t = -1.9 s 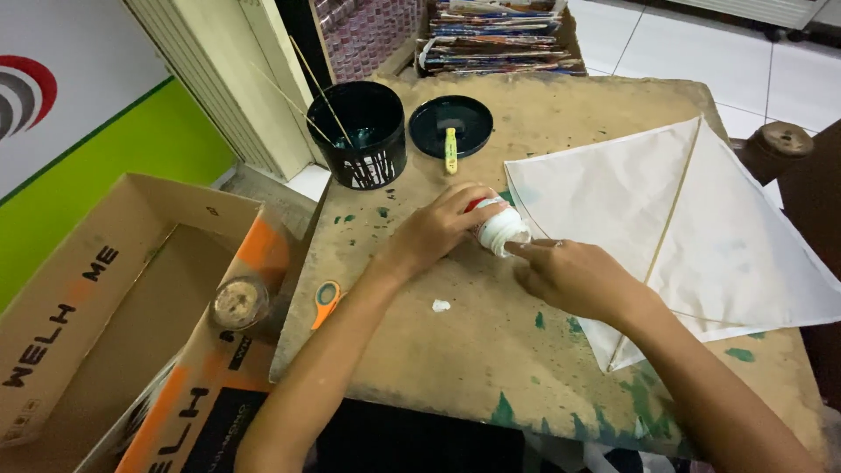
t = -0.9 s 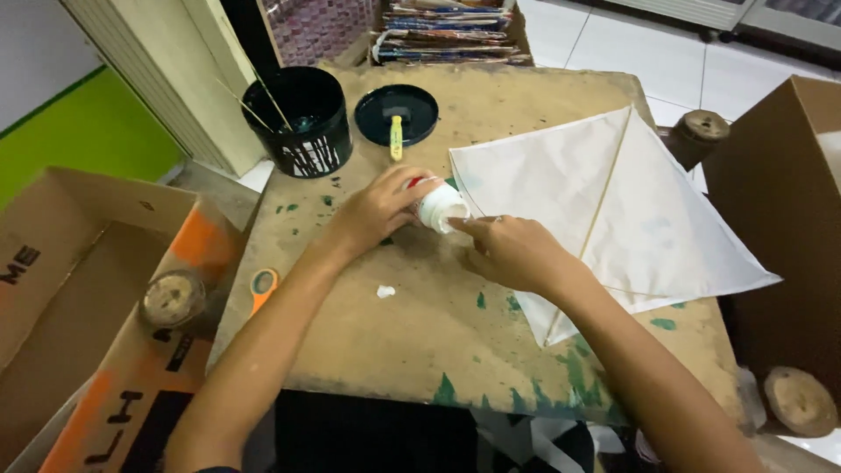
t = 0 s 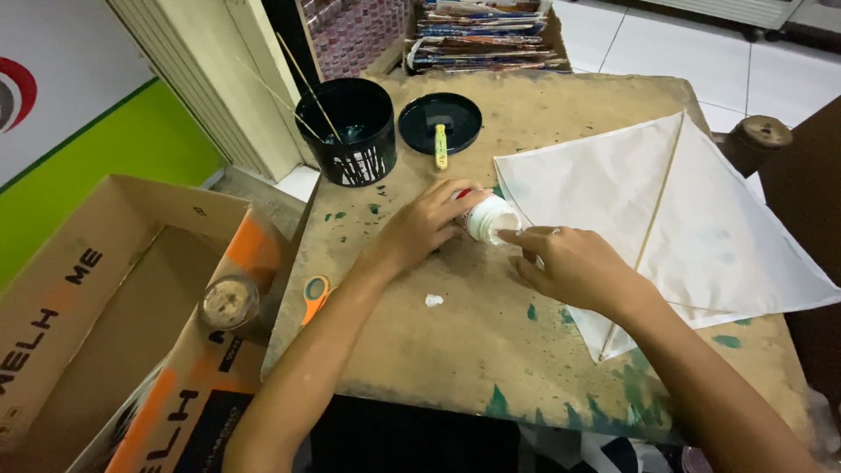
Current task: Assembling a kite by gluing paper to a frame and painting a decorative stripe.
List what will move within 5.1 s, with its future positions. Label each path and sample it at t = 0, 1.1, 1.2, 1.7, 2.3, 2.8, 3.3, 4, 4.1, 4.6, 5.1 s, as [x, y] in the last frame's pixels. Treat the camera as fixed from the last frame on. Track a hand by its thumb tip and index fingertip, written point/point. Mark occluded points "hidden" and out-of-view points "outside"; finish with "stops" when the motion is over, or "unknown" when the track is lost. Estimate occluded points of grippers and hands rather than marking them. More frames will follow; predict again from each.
white glue jar with red label: [488, 217] [458, 205] [444, 202] [393, 183] stops
white paper kite with bamboo frame: [657, 229] [657, 229] [657, 229] [657, 229] [667, 240] [662, 275] [672, 273] [657, 262] stops
left hand: [469, 233]/[488, 194] [451, 230]/[455, 164] [441, 233]/[435, 160] [501, 232]/[499, 221] [480, 236]/[496, 215] [475, 238]/[491, 220] [482, 248]/[498, 224] [476, 233]/[485, 197] [474, 232]/[485, 196] [471, 229]/[483, 199] [469, 223]/[483, 199]
right hand: [523, 261]/[510, 241] [538, 242]/[516, 207] [539, 233]/[518, 193] [569, 245]/[572, 198] [572, 270]/[564, 232] [572, 312]/[557, 277] [584, 306]/[561, 276] [555, 284]/[540, 247] [547, 278]/[534, 243] [499, 243]/[496, 213] [488, 234]/[491, 214]

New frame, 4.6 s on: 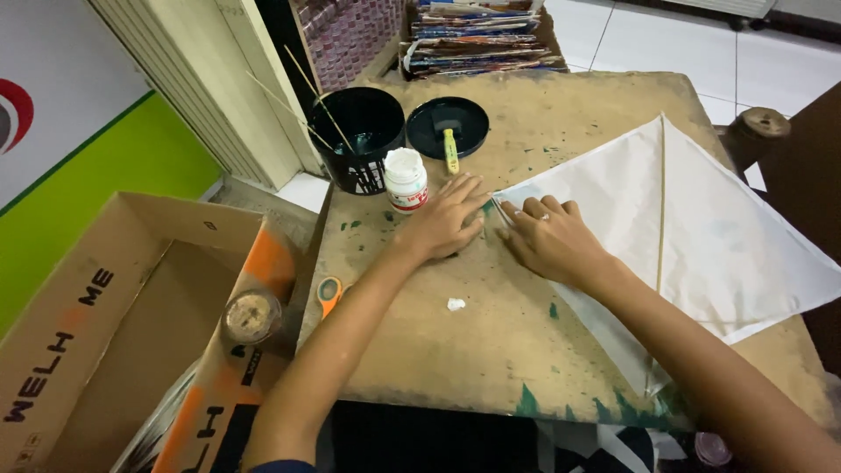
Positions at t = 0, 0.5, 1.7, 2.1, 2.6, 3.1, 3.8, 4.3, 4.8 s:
white paper kite with bamboo frame: [664, 247] [663, 245] [679, 252] [668, 253] [665, 256] [639, 210] stops
left hand: [481, 222]/[491, 192] [479, 216]/[491, 192] [479, 216]/[494, 192] [481, 213]/[497, 185] [480, 227]/[499, 207] [474, 233]/[492, 214] [471, 247]/[480, 226] [487, 240]/[483, 226] [493, 243]/[485, 222]
right hand: [510, 235]/[505, 206] [499, 226]/[500, 207] [515, 263]/[526, 235] [523, 259]/[528, 220] [549, 275]/[537, 241] [548, 260]/[533, 237] [519, 283]/[520, 247] [507, 279]/[502, 238] [558, 278]/[546, 266]

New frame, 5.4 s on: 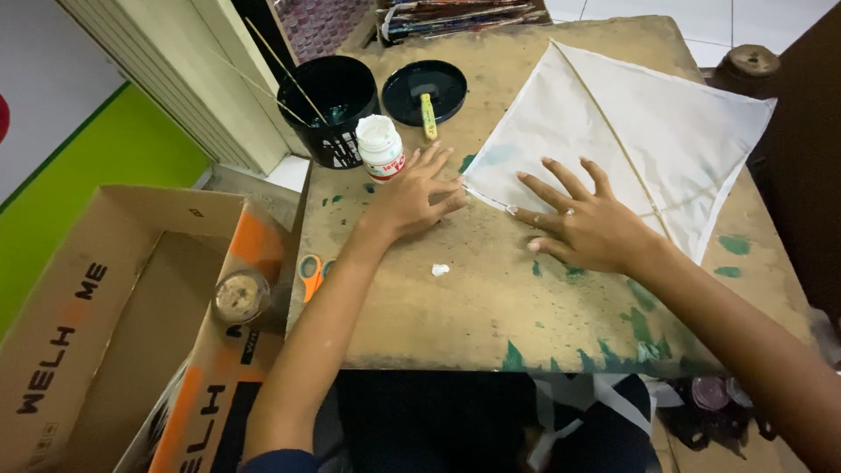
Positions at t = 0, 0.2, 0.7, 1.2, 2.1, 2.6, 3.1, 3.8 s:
white glue jar with red label: [380, 148] [380, 148] [380, 148] [383, 138] [409, 148] [466, 180] [466, 188] [465, 188]
left hand: [470, 203]/[463, 185] [471, 202]/[464, 183] [471, 183]/[470, 155] [387, 147]/[377, 116] [418, 164]/[376, 98] [457, 200]/[468, 155] [459, 194]/[484, 182] [454, 199]/[474, 174]
right hand: [530, 246]/[518, 213] [547, 248]/[541, 226] [557, 221]/[541, 181] [454, 159]/[440, 117] [478, 180]/[457, 137] [512, 222]/[492, 192] [501, 240]/[485, 206] [504, 233]/[488, 210]

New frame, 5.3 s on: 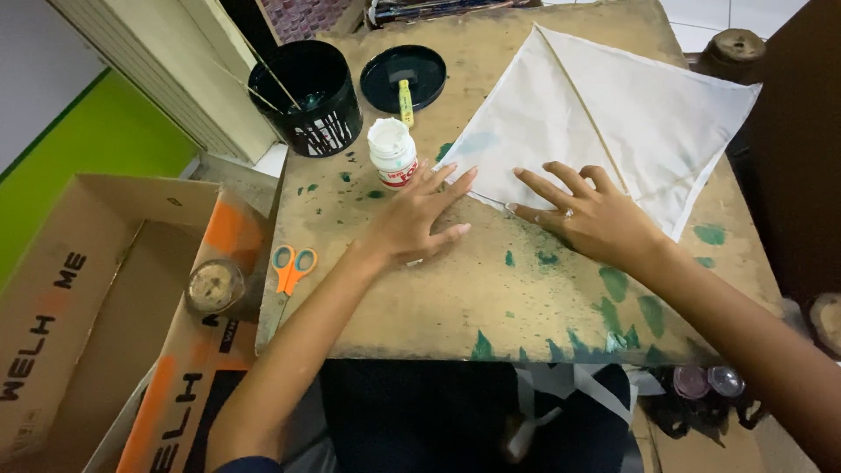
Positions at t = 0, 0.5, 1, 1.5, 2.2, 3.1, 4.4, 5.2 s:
right hand: [547, 213]/[520, 207] [547, 223]/[511, 201] [567, 229]/[535, 207] [540, 253]/[530, 225] [570, 261]/[559, 232] [571, 260]/[554, 224] [571, 272]/[561, 227] [581, 266]/[566, 220]

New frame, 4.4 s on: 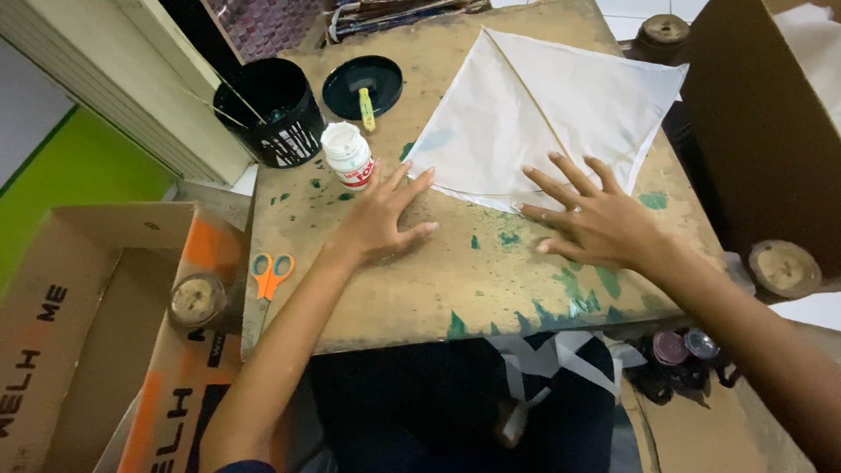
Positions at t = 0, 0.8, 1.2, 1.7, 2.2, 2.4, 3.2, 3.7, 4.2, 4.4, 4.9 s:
white glue jar with red label: [347, 156] [347, 156] [347, 156] [347, 156] [339, 147] [351, 149] [380, 180] [380, 174] [375, 171] [361, 156] [348, 153]
left hand: [435, 230]/[438, 175] [441, 222]/[445, 171] [407, 193]/[403, 155] [317, 168]/[300, 133] [348, 163]/[317, 120] [356, 163]/[332, 121] [364, 186]/[375, 161] [361, 182]/[374, 157] [359, 184]/[369, 151] [361, 176]/[349, 129] [355, 175]/[329, 125]
right hand: [536, 247]/[524, 207] [544, 239]/[526, 199] [508, 191]/[493, 147] [366, 156]/[341, 117] [368, 152]/[348, 123] [387, 148]/[368, 120] [412, 207]/[399, 186] [410, 210]/[400, 194] [408, 205]/[392, 189] [419, 175]/[402, 158] [435, 170]/[411, 159]

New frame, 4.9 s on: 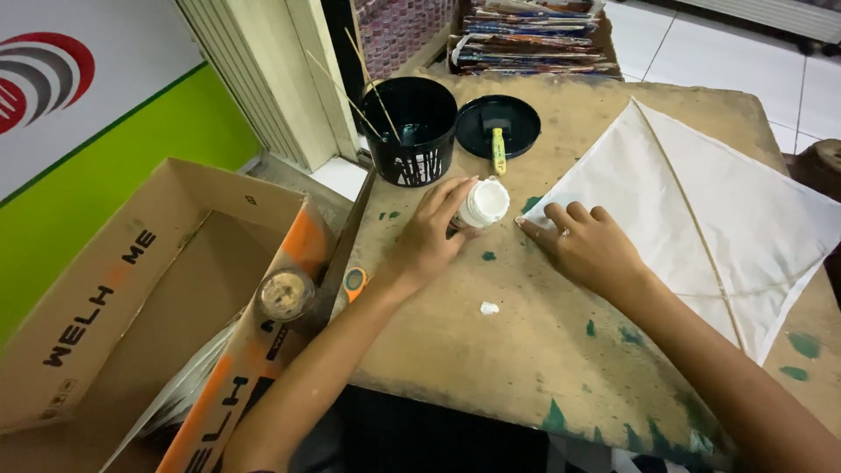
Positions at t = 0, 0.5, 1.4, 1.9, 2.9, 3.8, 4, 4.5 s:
white glue jar with red label: [481, 208] [480, 208] [498, 217] [648, 290] [640, 302] [658, 315] stops
left hand: [483, 233]/[477, 178] [485, 233]/[477, 179] [499, 242]/[498, 188] [616, 301]/[652, 264] [610, 318]/[611, 253] [646, 334]/[677, 288] [654, 346]/[686, 309] [659, 361]/[681, 314]
right hand: [555, 246]/[532, 227] [550, 248]/[537, 225] [606, 230]/[569, 194] [659, 354]/[641, 294] [752, 386]/[713, 346] [729, 385]/[715, 349] [727, 385]/[714, 347] [706, 385]/[683, 345]

